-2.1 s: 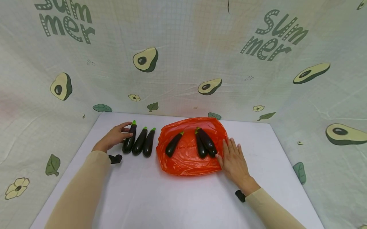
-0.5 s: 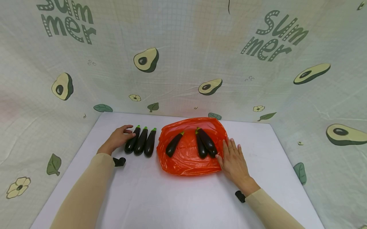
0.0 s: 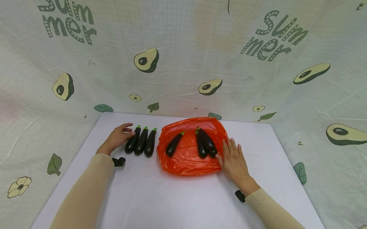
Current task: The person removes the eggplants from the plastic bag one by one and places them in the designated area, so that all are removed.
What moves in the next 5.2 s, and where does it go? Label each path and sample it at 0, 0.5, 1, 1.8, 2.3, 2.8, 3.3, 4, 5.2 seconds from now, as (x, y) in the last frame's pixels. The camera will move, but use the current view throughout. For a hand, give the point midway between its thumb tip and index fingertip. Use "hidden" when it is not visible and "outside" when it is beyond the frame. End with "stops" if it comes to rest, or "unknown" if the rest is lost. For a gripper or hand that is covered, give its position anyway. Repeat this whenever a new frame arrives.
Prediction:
dark purple eggplant: (207, 142) (207, 142) (207, 142) (207, 142) (207, 142) (207, 142) (207, 142) (195, 143) (186, 137)
dark purple eggplant: (201, 146) (201, 146) (201, 146) (201, 146) (201, 146) (201, 146) (201, 146) (192, 155) (192, 152)
left hand: (132, 129) (133, 124) (151, 126) (187, 139) (199, 137) (209, 134) (214, 139) (200, 141) (188, 133)

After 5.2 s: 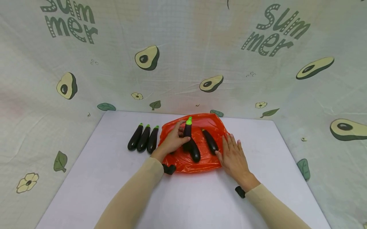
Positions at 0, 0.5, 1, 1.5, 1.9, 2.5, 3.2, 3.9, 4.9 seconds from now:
dark purple eggplant: (188, 134) (186, 135) (185, 135) (184, 134) (182, 133) (180, 133) (175, 132) (138, 127) (123, 131)
left hand: (189, 130) (188, 129) (187, 128) (185, 127) (182, 126) (180, 125) (175, 123) (138, 115) (123, 121)

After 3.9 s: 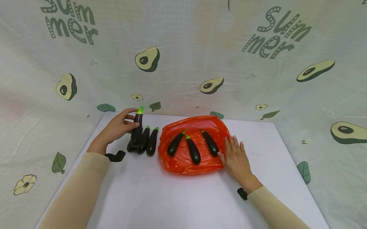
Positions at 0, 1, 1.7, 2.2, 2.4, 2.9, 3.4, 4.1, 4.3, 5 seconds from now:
dark purple eggplant: (137, 128) (122, 132) (123, 138) (126, 137) stops
left hand: (138, 117) (123, 122) (124, 128) (125, 127) (126, 127) (126, 128) (125, 127) (132, 123) (139, 123) (172, 127)

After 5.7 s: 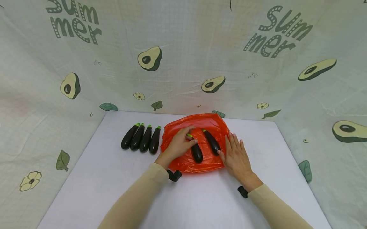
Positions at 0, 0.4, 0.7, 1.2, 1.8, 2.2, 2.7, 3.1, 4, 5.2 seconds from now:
dark purple eggplant: (196, 149) (196, 149) (196, 149) (196, 149) (197, 147) (198, 144) (197, 144) (195, 142) (191, 139) (170, 140)
left hand: (197, 135) (199, 136) (199, 138) (199, 138) (199, 136) (199, 134) (197, 135) (196, 134) (191, 131) (170, 131)

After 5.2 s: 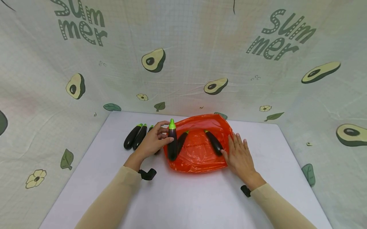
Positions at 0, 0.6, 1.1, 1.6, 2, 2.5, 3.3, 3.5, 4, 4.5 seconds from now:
dark purple eggplant: (173, 141) (153, 155) (148, 165) (145, 171) (145, 172) (145, 172) (146, 174) (146, 174) (146, 174) hidden
left hand: (172, 132) (153, 145) (149, 155) (148, 161) (148, 163) (148, 162) (150, 151) (156, 147) (172, 141) (192, 138)

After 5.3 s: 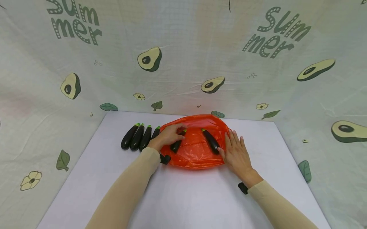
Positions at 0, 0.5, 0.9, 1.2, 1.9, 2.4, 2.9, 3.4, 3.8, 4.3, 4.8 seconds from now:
dark purple eggplant: (178, 142) (178, 141) (179, 141) (179, 141) (186, 139) (185, 139) (184, 139) (182, 140) (177, 140) (170, 142) (153, 146)
left hand: (186, 133) (185, 135) (185, 135) (185, 134) (190, 131) (187, 131) (185, 131) (182, 131) (178, 131) (171, 132) (154, 136)

